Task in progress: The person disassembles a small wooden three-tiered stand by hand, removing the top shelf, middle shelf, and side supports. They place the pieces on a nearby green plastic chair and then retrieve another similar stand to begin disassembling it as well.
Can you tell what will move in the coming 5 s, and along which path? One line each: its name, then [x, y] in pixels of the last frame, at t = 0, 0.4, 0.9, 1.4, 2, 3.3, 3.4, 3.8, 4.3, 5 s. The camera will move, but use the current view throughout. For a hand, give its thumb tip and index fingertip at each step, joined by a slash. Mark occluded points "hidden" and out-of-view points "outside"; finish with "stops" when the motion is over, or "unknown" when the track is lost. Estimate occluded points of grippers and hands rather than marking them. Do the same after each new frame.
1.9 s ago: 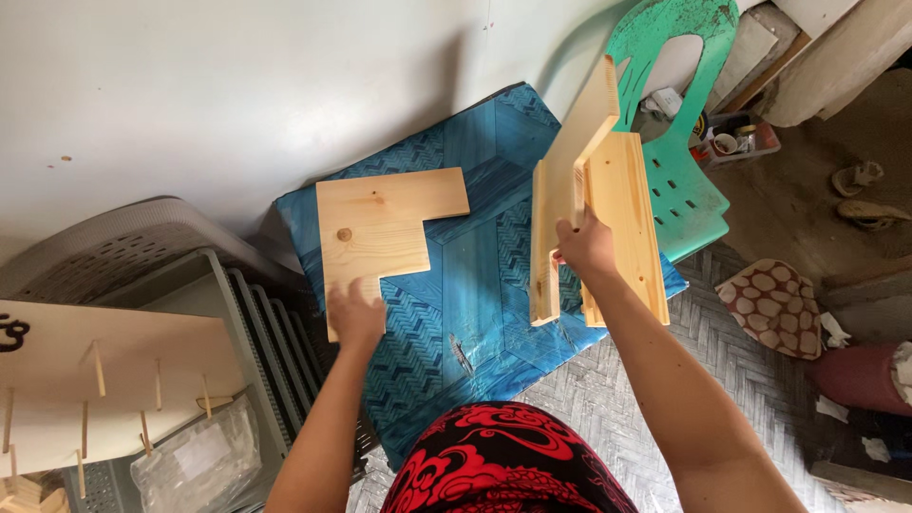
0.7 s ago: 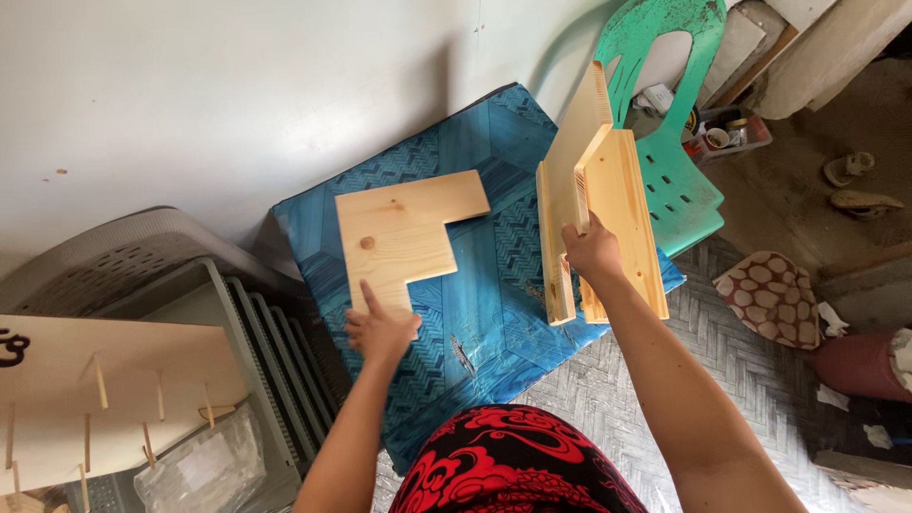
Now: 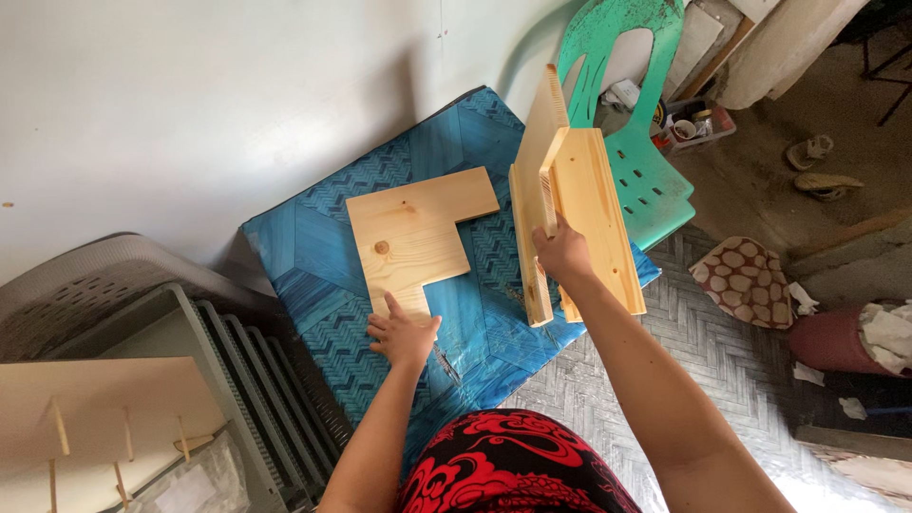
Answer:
stepped wooden side panel with dark knots: [413, 237] [396, 289] stops
plain stepped wooden side panel: [539, 178] [526, 193] [459, 209] [446, 226] [455, 237] stops
left hand: [439, 321]/[382, 294] [470, 257]/[436, 233] [458, 230]/[453, 223] [411, 242]/[416, 237] [414, 278]/[414, 268] [430, 278]/[437, 268] [436, 275]/[443, 266] [497, 283]/[507, 274] [588, 280]/[592, 271] [561, 235]/[560, 234]
right hand: [536, 228]/[551, 211] [521, 238]/[539, 213] [467, 268]/[467, 226] [515, 254]/[530, 249] [519, 258]/[525, 267] [518, 268]/[523, 258] [530, 273]/[534, 264] [607, 295]/[607, 288] [720, 294]/[712, 288] [670, 244]/[658, 234]

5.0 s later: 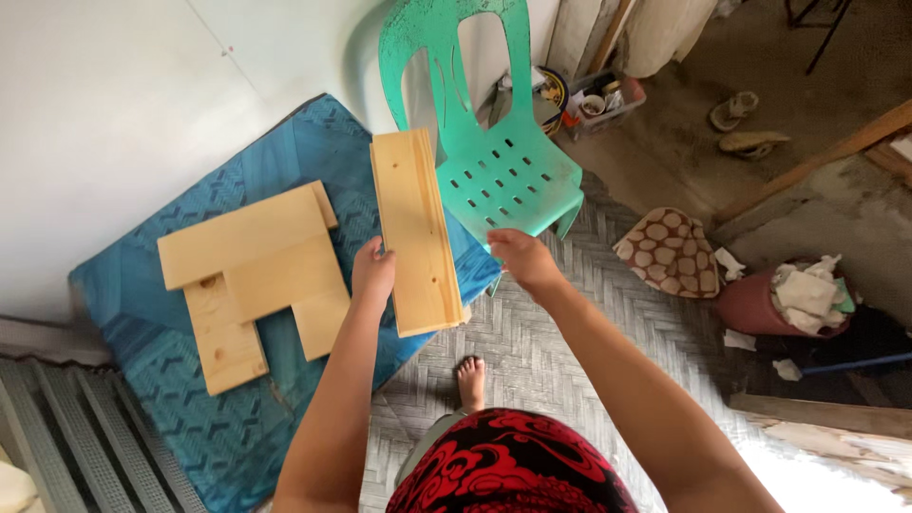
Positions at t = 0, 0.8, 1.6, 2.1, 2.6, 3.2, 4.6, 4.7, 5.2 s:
wooden shelf plank with two small knots: [416, 231] [450, 204] [520, 130] [488, 154] [483, 154] [479, 133] stops
wooden shelf plank with streaked grain: [459, 285] [459, 285] [459, 285] [459, 285] [459, 285] [459, 285] [436, 181] [448, 174] [516, 131]
left hand: [392, 253]/[396, 249] [420, 218]/[414, 219] [440, 161]/[438, 154] [415, 147]/[415, 142] [408, 155]/[409, 147] [415, 192]/[395, 175] [467, 223]/[403, 201] [470, 218]/[407, 192] [443, 219]/[407, 198]
right hand: [496, 248]/[490, 236] [474, 220]/[475, 208] [526, 167]/[523, 164] [495, 189]/[494, 185] [496, 192]/[493, 195] [482, 187]/[479, 188] [455, 214]/[446, 214] [463, 205]/[454, 203] [524, 161]/[526, 159]

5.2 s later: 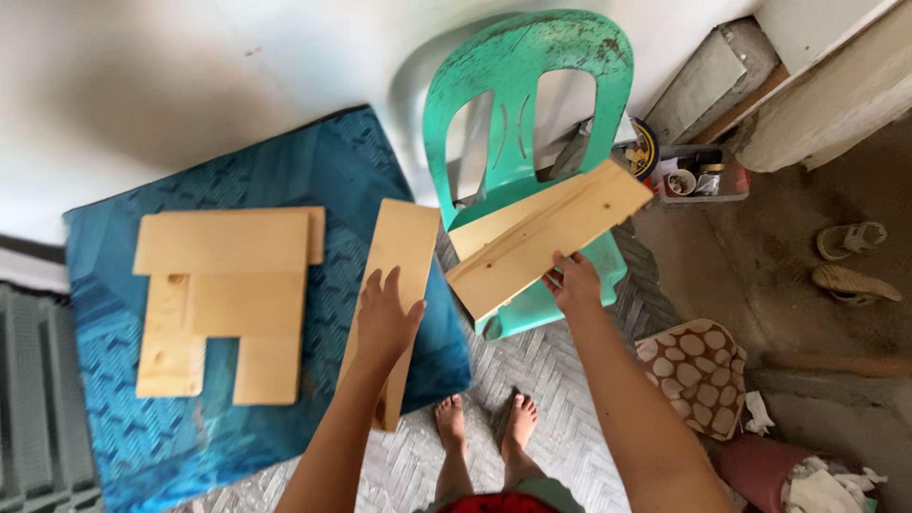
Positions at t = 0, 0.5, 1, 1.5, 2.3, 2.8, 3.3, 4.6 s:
wooden shelf plank with streaked grain: [549, 238] [538, 215] [534, 204] [534, 209] [534, 209] [534, 209] [534, 209] hidden
wooden shelf plank with central knot: [392, 292] [392, 292] [392, 292] [392, 292] [392, 292] [394, 299] [458, 269] [543, 207]
left hand: [423, 305]/[394, 267] [410, 263]/[390, 230] [394, 278]/[374, 252] [401, 297]/[370, 265] [434, 336]/[377, 291] [427, 344]/[363, 289] [468, 341]/[422, 265] [440, 261]/[410, 225]
right hand: [556, 252]/[562, 249] [540, 241]/[545, 237] [535, 236]/[535, 229] [527, 236]/[528, 235] [505, 256]/[499, 252] [488, 281]/[481, 277] [485, 276]/[482, 268] [553, 225]/[553, 217]

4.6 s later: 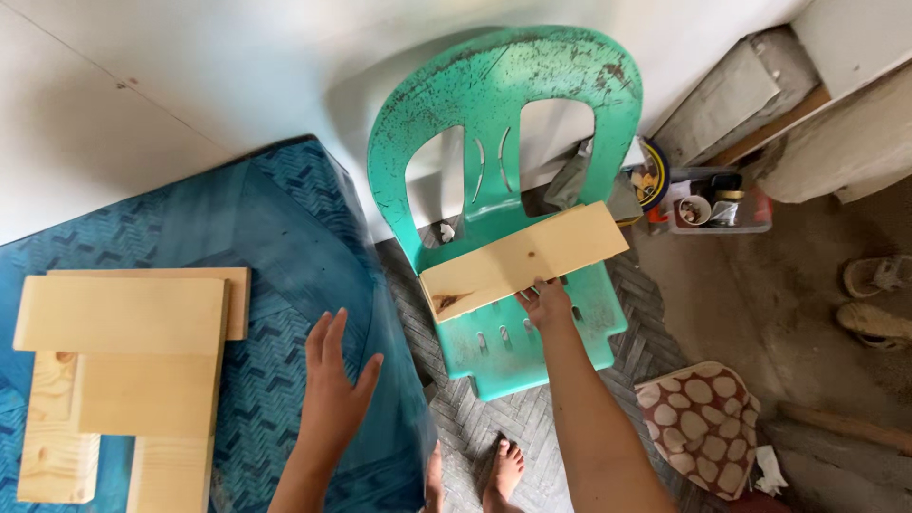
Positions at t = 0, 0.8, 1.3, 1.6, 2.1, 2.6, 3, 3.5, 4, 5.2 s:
plain stepped wooden side panel: [145, 361] [145, 361] [145, 361] [145, 361] [131, 358] [110, 396] [131, 387] [363, 328] [480, 174] [489, 173]
wooden shelf plank with central knot: [524, 262] [524, 241] stops
left hand: [377, 358]/[340, 312] [353, 371]/[308, 329] [251, 444]/[189, 415] [240, 455]/[155, 433] [249, 452]/[162, 423] [245, 489]/[158, 486] [272, 511]/outside [398, 466]/[337, 448] [446, 381]/[388, 322] [400, 357]/[343, 313]
right hand: [537, 277]/[538, 266] [524, 270]/[529, 260] [380, 301]/[379, 284] [309, 359]/[309, 341] [298, 404]/[300, 385] [320, 379]/[322, 361] [331, 303]/[380, 229] [476, 236]/[488, 185] [590, 127]/[597, 79] [528, 149]/[517, 141]

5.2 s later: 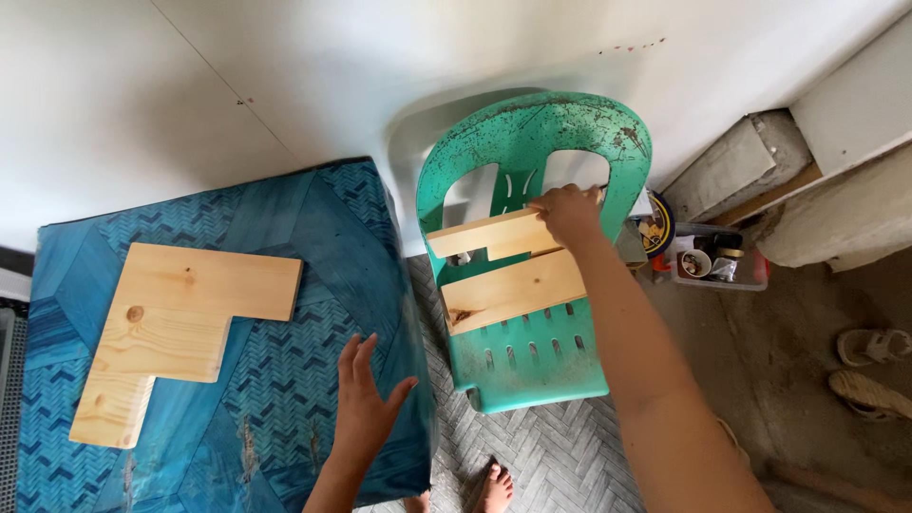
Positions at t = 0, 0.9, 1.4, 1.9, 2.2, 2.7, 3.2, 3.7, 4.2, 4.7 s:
stepped wooden side panel with dark knots: [178, 316] [178, 316] [178, 316] [178, 316] [178, 316] [218, 303] [211, 323] [293, 348] [472, 341] [526, 270]
plain stepped wooden side panel: [506, 234] [472, 240] [492, 236] stops
left hand: [412, 381]/[371, 337] [395, 381]/[351, 345] [366, 385]/[321, 349] [298, 408]/[245, 382] [217, 414]/[164, 395] [194, 418]/[129, 393] [187, 429]/[112, 417] [199, 474]/[143, 462] [346, 400]/[336, 393] [442, 309]/[445, 286]
right hand: [541, 215]/[533, 207] [479, 214]/[470, 212] [478, 234]/[466, 214] [367, 322]/[357, 297] [282, 367]/[270, 336] [252, 405]/[247, 372] [291, 404]/[291, 371] [351, 352]/[339, 306] [516, 310]/[491, 278] [581, 258]/[564, 246]

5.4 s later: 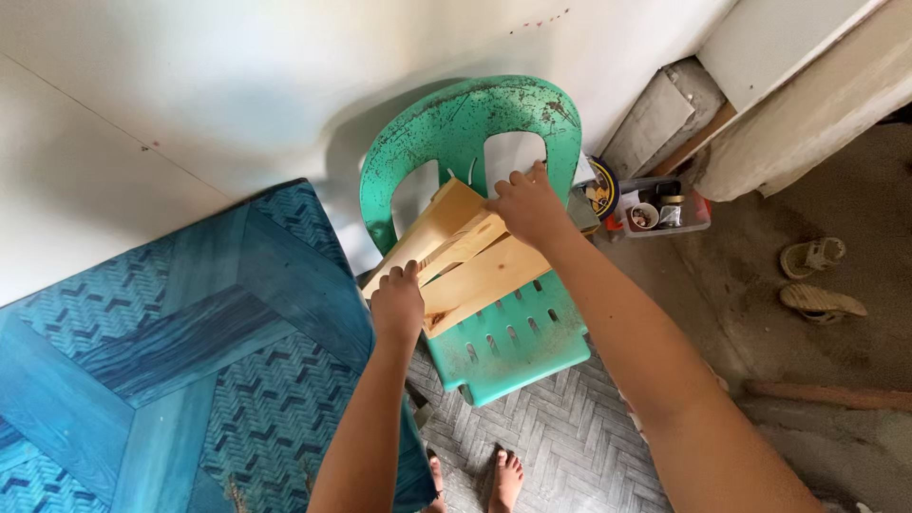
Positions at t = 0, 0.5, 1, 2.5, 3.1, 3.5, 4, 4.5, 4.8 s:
stepped wooden side panel with dark knots: [467, 242] [448, 248] [444, 241] [434, 233] [444, 245] stops
left hand: [410, 285]/[411, 266] [400, 301]/[395, 274] [398, 301]/[394, 284] [384, 310]/[382, 294] [395, 304]/[392, 284] [359, 349]/[325, 316] outside outside outside
right hand: [507, 208]/[488, 206] [477, 217]/[466, 216] [469, 198]/[466, 198] [464, 193]/[450, 176] [466, 250]/[463, 218] [441, 311]/[443, 262] [320, 449]/[300, 390] outside outside

